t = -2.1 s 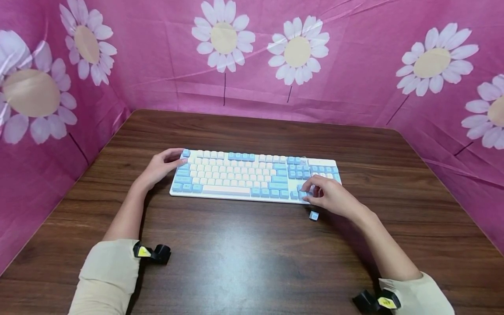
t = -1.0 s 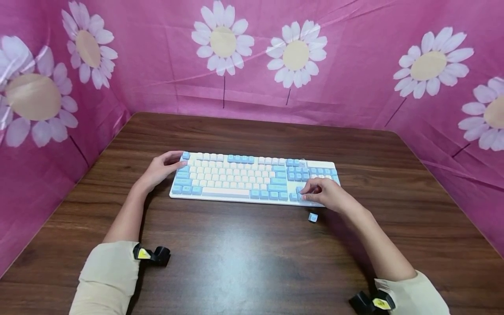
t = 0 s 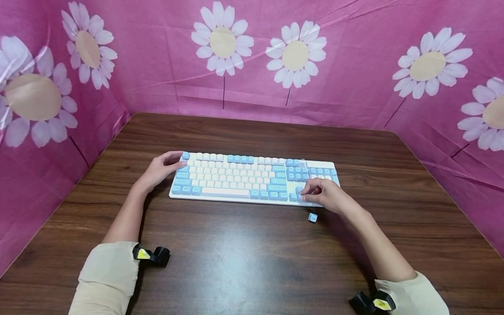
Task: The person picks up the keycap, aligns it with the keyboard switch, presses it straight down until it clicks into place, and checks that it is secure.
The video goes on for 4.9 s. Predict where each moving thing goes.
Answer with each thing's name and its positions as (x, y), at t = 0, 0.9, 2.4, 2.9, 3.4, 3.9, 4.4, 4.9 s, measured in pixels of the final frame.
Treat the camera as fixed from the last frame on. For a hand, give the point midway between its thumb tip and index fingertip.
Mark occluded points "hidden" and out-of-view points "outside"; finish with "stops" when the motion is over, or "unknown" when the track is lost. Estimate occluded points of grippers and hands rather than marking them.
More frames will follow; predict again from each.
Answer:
right hand: (307, 200) (308, 199) (310, 199) (318, 206) (317, 219) stops

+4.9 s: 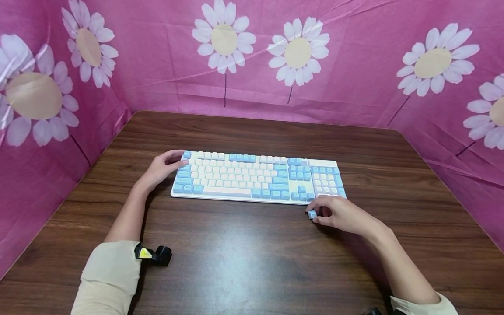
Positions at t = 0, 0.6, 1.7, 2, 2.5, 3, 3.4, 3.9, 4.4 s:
light blue keycap: (312, 214) (312, 213) (312, 190) (311, 179) (310, 167) (309, 162) stops
right hand: (316, 218) (316, 217) (317, 193) (317, 183) (315, 169) (314, 163) stops

